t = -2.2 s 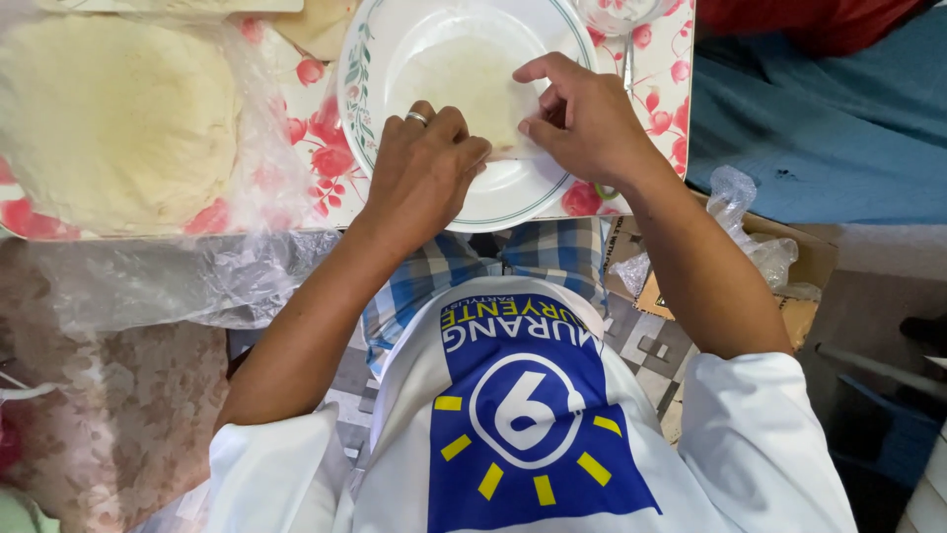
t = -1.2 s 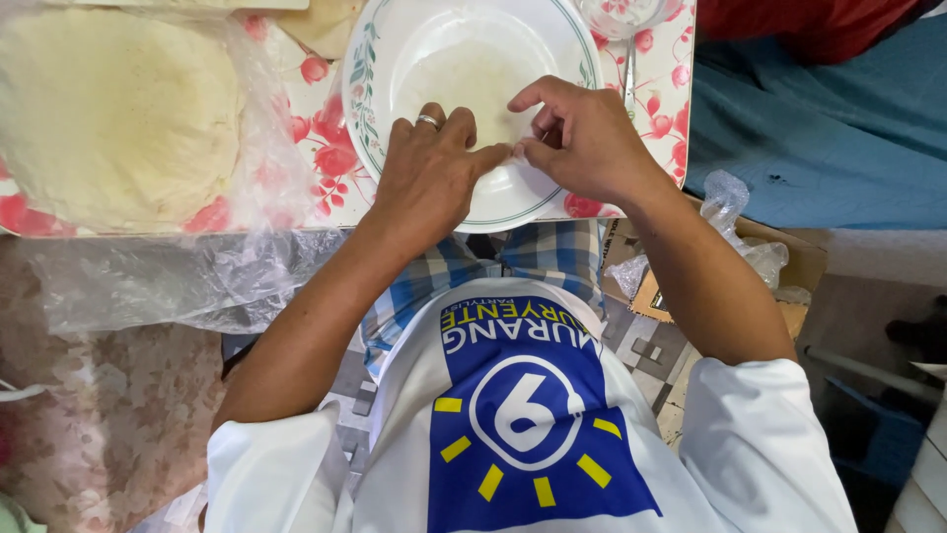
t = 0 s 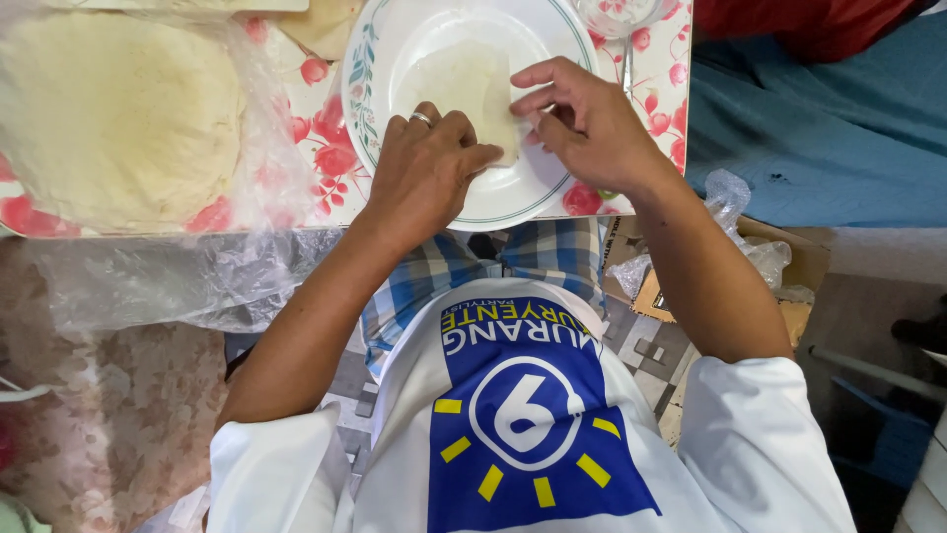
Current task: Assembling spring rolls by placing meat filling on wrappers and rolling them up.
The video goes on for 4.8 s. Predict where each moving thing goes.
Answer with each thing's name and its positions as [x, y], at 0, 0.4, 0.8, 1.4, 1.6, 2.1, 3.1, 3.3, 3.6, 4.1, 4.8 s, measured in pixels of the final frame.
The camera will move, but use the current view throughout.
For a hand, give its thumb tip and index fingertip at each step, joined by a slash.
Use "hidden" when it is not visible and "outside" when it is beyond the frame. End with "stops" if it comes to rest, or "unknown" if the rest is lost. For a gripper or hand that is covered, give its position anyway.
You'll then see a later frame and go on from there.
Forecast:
left hand: [478, 151]/[499, 148] [482, 152]/[500, 155] [479, 152]/[501, 153] [491, 157]/[503, 154] [479, 167]/[495, 164] [433, 174]/[443, 153] [425, 159]/[409, 178] [424, 158]/[408, 176] [425, 161]/[412, 175] [426, 160]/[410, 173] [409, 159]/[428, 163]
right hand: [541, 117]/[517, 85] [505, 115]/[499, 100] [524, 77]/[516, 62] [509, 121]/[497, 107] [510, 146]/[492, 140] [482, 169]/[473, 154] [491, 161]/[455, 146] [485, 161]/[454, 149] [476, 160]/[458, 150] [469, 163]/[456, 148] [486, 167]/[453, 151]

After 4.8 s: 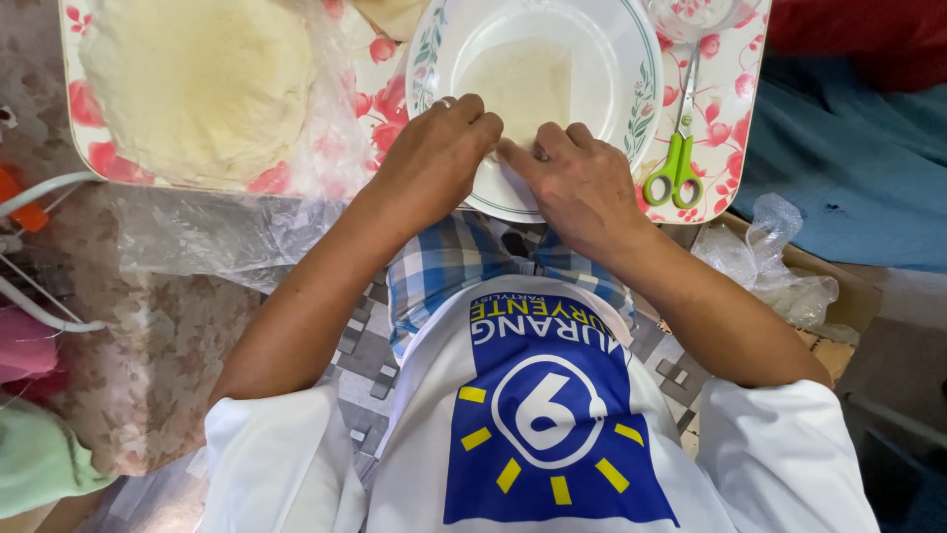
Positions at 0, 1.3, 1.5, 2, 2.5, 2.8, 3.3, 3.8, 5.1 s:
thin spring roll wrapper with meat filling: [516, 98] [525, 94] [526, 92] [530, 99] [528, 102] [530, 107] [540, 102] [536, 104] [550, 105]
left hand: [461, 143]/[479, 148] [518, 180]/[532, 109] [516, 183]/[538, 121] [523, 186]/[545, 132] [516, 184]/[516, 129] [527, 195]/[524, 142] [523, 194]/[527, 145] [523, 192]/[524, 137] [520, 188]/[542, 146]
right hand: [537, 158]/[506, 139] [527, 118]/[528, 67] [513, 112]/[525, 60] [511, 93]/[527, 93] [511, 89]/[525, 94] [516, 94]/[529, 69] [553, 63]/[549, 44] [560, 103]/[553, 85] [574, 109]/[566, 78]

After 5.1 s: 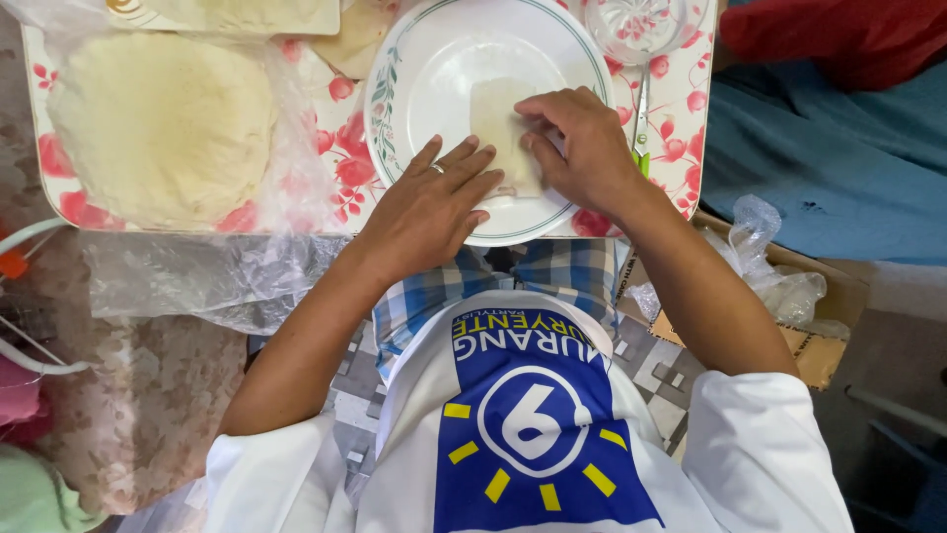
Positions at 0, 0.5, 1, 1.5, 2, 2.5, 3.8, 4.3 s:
left hand: [482, 216]/[500, 176] [477, 218]/[498, 176] [488, 237]/[498, 188] [491, 234]/[499, 187] [493, 229]/[504, 176] stops
right hand: [529, 138]/[518, 110] [472, 128]/[471, 93] [479, 125]/[478, 78] [526, 150]/[525, 134] [521, 153]/[522, 128] [539, 134]/[526, 117] [617, 49]/[622, 24] [502, 198]/[484, 120]

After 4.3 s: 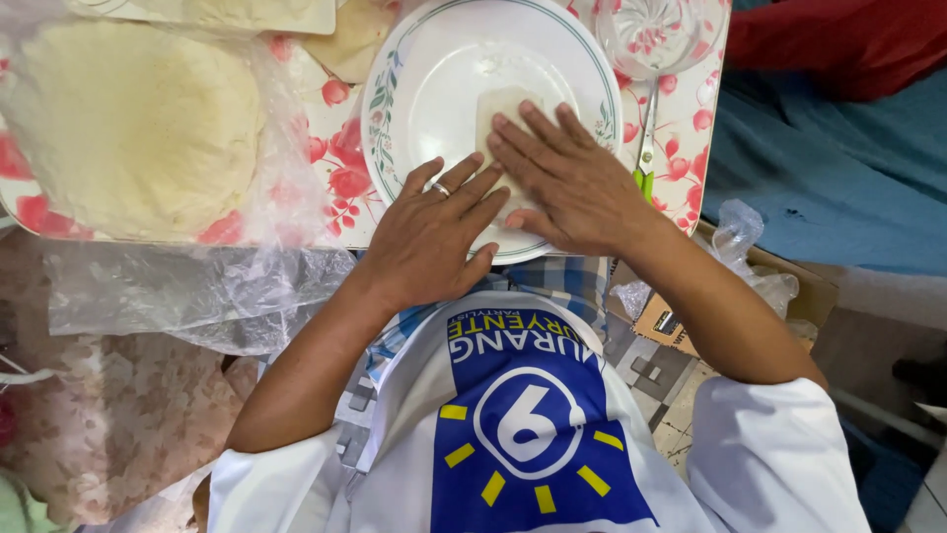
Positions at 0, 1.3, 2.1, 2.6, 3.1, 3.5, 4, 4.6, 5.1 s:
left hand: [493, 247]/[506, 193] [496, 248]/[509, 194] [496, 248]/[507, 194] [496, 247]/[507, 193] [499, 248]/[510, 194] [497, 249]/[510, 194] [494, 249]/[511, 189] [499, 250]/[509, 198] [489, 256]/[502, 166]
right hand: [509, 221]/[491, 138] [534, 211]/[532, 113] [650, 100]/[626, 51] [631, 82]/[638, 36] [620, 109]/[632, 84] [525, 222]/[520, 129] [505, 185]/[492, 94] [523, 238]/[521, 189] [491, 218]/[489, 217]

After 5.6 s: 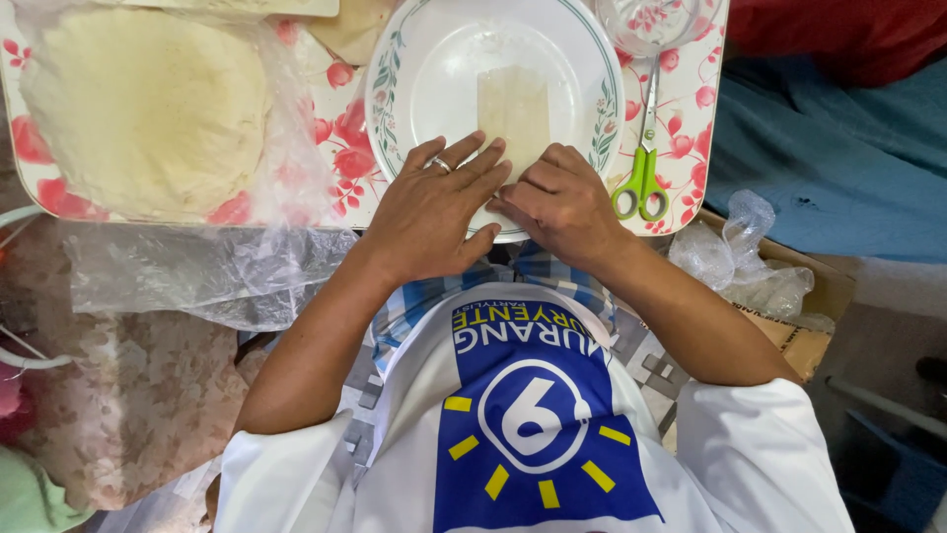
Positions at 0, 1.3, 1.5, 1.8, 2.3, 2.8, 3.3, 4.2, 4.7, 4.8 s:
left hand: [495, 229]/[511, 167] [500, 230]/[512, 174] [500, 231]/[512, 175] [500, 233]/[513, 173] [499, 214]/[508, 183] [506, 185]/[504, 184] [506, 184]/[511, 182] [504, 171]/[516, 162] [479, 182]/[499, 154] [482, 182]/[498, 155]
right hand: [491, 194]/[500, 195] [534, 186]/[530, 187] [524, 189]/[526, 186] [524, 203]/[526, 175] [528, 192]/[525, 181] [536, 186]/[529, 176] [539, 186]/[536, 177] [543, 176]/[535, 170] [537, 170]/[529, 158] [537, 165]/[528, 153]

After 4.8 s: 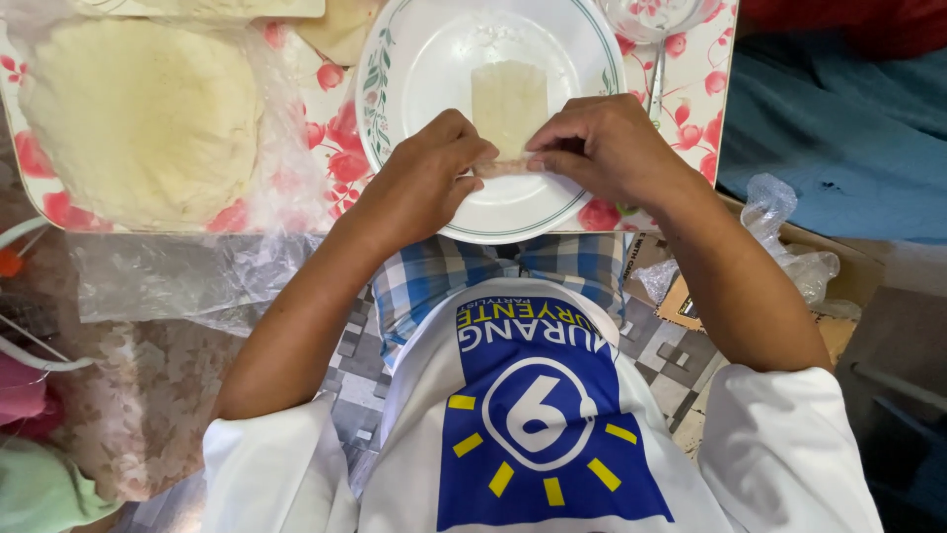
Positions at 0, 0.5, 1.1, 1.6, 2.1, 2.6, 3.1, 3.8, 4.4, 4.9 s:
left hand: [476, 184]/[491, 155] [477, 168]/[487, 164] [486, 165]/[491, 166] [489, 166]/[492, 164] [493, 164]/[503, 160] [492, 159]/[494, 159] [490, 154]/[493, 152] [490, 155]/[491, 151] [488, 153]/[491, 144] [488, 146]/[491, 144]
right hand: [532, 164]/[522, 152] [548, 150]/[537, 142] [549, 164]/[543, 157] [536, 166]/[531, 156] [531, 163]/[523, 152] [530, 160]/[523, 152] [530, 158]/[525, 148] [542, 152]/[535, 148] [545, 144]/[539, 144] [547, 144]/[541, 137]

